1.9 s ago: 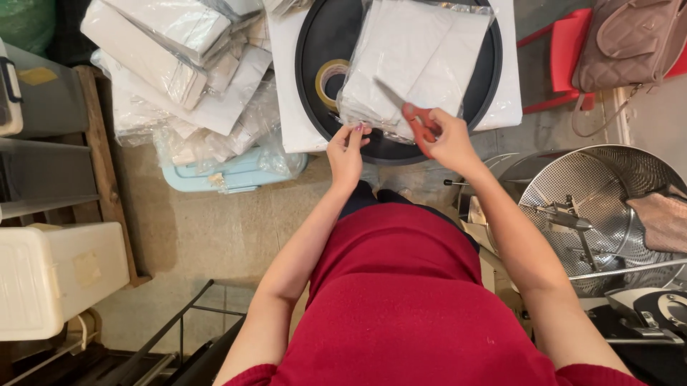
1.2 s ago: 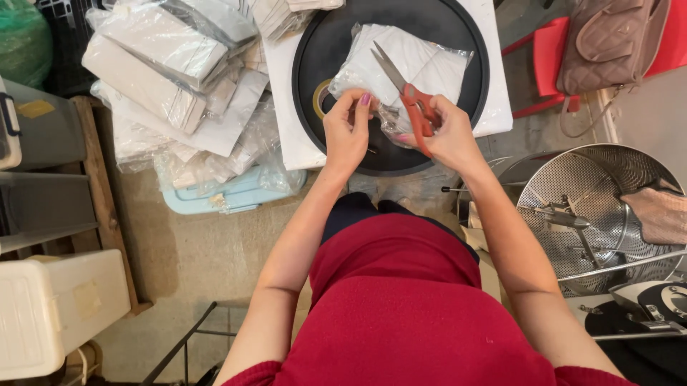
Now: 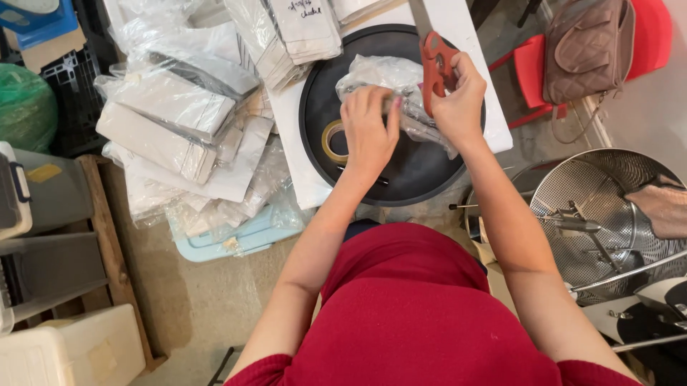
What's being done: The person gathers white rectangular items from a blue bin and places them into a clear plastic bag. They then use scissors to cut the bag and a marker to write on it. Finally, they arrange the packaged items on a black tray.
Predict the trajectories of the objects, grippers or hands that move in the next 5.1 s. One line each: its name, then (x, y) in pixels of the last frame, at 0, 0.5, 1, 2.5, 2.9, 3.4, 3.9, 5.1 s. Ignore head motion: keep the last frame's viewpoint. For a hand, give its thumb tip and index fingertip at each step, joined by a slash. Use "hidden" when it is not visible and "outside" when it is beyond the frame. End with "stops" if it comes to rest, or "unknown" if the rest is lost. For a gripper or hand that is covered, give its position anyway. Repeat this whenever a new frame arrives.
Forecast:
red-handled scissors: (432, 47) (428, 55) (441, 56) (416, 171) (462, 164) (471, 122) (459, 123) (459, 123)
clear plastic bag of white rectangular items: (393, 91) (391, 88) (396, 84) (402, 104) (401, 112) stops
left hand: (397, 101)/(391, 96) (394, 101)/(406, 89) (406, 106)/(413, 84) (377, 148)/(389, 122) (372, 168)/(382, 134) (364, 173)/(372, 160) (371, 157)/(369, 157) (365, 165)/(364, 168)
right hand: (422, 83)/(444, 82) (425, 82)/(439, 82) (427, 87)/(445, 91) (417, 198)/(432, 201) (454, 191)/(466, 195) (465, 145)/(486, 139) (414, 153)/(415, 142) (379, 163)/(381, 161)

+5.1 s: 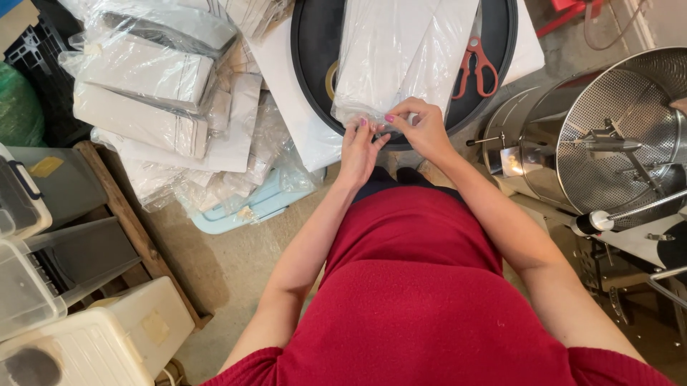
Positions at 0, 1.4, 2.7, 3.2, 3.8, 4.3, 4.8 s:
clear plastic bag of white rectangular items: (404, 54) (404, 59) (406, 64) (416, 75) (401, 64) (419, 35) (417, 51)
left hand: (369, 121)/(369, 124) (347, 139)/(352, 138) (346, 151)/(353, 151) (363, 154)/(367, 130) (364, 126)/(362, 127) (414, 49)/(423, 52) (512, 106)/(504, 107)
right hand: (385, 118)/(386, 116) (558, 82)/(552, 83) (513, 102)/(526, 74) (418, 144)/(427, 128) (403, 107)/(407, 109) (422, 93)/(444, 41) (432, 118)/(444, 98)

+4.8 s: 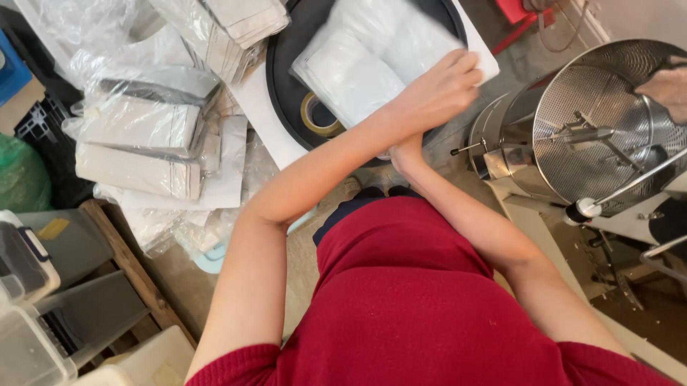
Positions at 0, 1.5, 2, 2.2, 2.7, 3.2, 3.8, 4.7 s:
red-handled scissors: (444, 45) (444, 45) (444, 45) (444, 45) (444, 45) (444, 45) (444, 45) (433, 57)
clear plastic bag of white rectangular items: (376, 59) (397, 77) (395, 74) (392, 75) (387, 74) (389, 75) (388, 84) (391, 73)
left hand: (469, 94)/(462, 96) (434, 123)/(434, 121) (433, 126)/(432, 124) (425, 141)/(424, 137) (422, 154)/(423, 152) (420, 151)/(421, 153) (415, 168)/(409, 163) (358, 132)/(359, 139)
right hand: (404, 119)/(412, 100) (450, 127)/(452, 119) (450, 111)/(449, 110) (457, 64)/(454, 65) (535, 26)/(521, 29) (507, 81)/(496, 70) (477, 95)/(479, 88) (417, 96)/(417, 102)

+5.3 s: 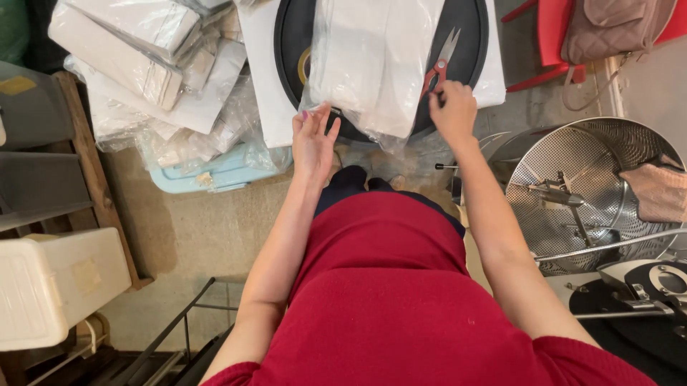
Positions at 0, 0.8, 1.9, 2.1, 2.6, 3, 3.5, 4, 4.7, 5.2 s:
red-handled scissors: (440, 66) (453, 59) (422, 126) (402, 157) (425, 95) (413, 92) (410, 103) (481, 64) (446, 56) (446, 56)
clear plastic bag of white rectangular items: (374, 54) (371, 63) (379, 59) (386, 56) (390, 28) (381, 26) (377, 36) (376, 54) (381, 54) (381, 50)
left hand: (306, 110)/(309, 120) (317, 122)/(308, 119) (341, 102)/(343, 110) (350, 77)/(344, 90) (354, 41)/(346, 57) (351, 49)/(338, 62) (345, 60)/(336, 74) (332, 111)/(333, 117) (338, 118)/(338, 125) (347, 122)/(346, 125)
right hand: (437, 92)/(443, 93) (440, 91)/(470, 66) (422, 176)/(429, 155) (411, 198)/(438, 180) (427, 136)/(462, 128) (425, 135)/(463, 116) (424, 139)/(463, 127) (468, 102)/(491, 107) (387, 103)/(392, 89) (347, 121)/(346, 118)

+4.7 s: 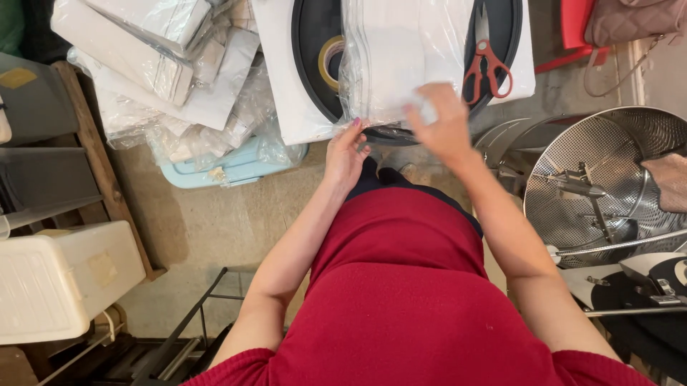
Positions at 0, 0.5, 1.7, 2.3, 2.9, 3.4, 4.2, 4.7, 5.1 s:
clear plastic bag of white rectangular items: (406, 51) (407, 49) (403, 57) (402, 57) (401, 56) (409, 35) (407, 63) (411, 68) (411, 69)
left hand: (360, 120)/(360, 127) (370, 124)/(368, 127) (348, 142)/(349, 142) (343, 143)/(343, 147) (348, 140)/(317, 133) (362, 79)/(371, 75) (417, 151)/(425, 145) (397, 150)/(403, 149) (412, 142)/(408, 140)
right hand: (412, 105)/(419, 91) (373, 126)/(372, 123) (568, 104)/(560, 98) (485, 125)/(496, 114) (397, 135)/(411, 111) (411, 73)/(429, 45) (460, 116)/(455, 110) (472, 99)/(485, 91) (433, 148)/(434, 129)

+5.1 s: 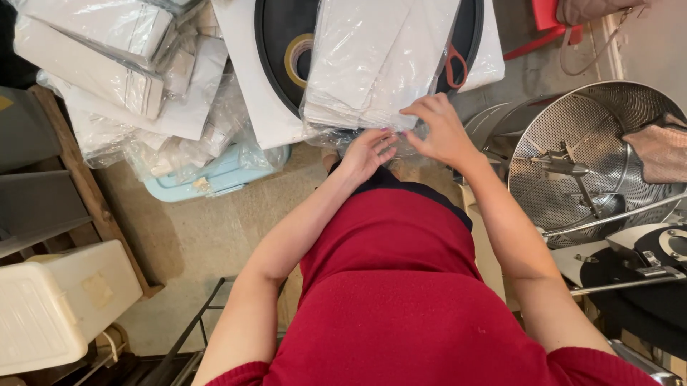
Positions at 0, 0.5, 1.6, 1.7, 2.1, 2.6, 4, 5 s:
clear plastic bag of white rectangular items: (376, 56) (378, 55) (375, 53) (374, 53) (375, 53) (379, 53) (381, 54) (360, 35)
left hand: (386, 130)/(383, 129) (394, 132)/(378, 129) (374, 158)/(374, 135) (374, 156)/(371, 134) (377, 158)/(368, 135) (351, 135)/(347, 130) (331, 150)/(329, 150) (306, 104)/(306, 105)
right hand: (405, 133)/(403, 114) (397, 127)/(394, 123) (510, 80)/(507, 70) (480, 93)/(479, 87) (461, 107)/(473, 103) (476, 75)/(480, 85) (442, 82)/(454, 69) (313, 140)/(302, 116)

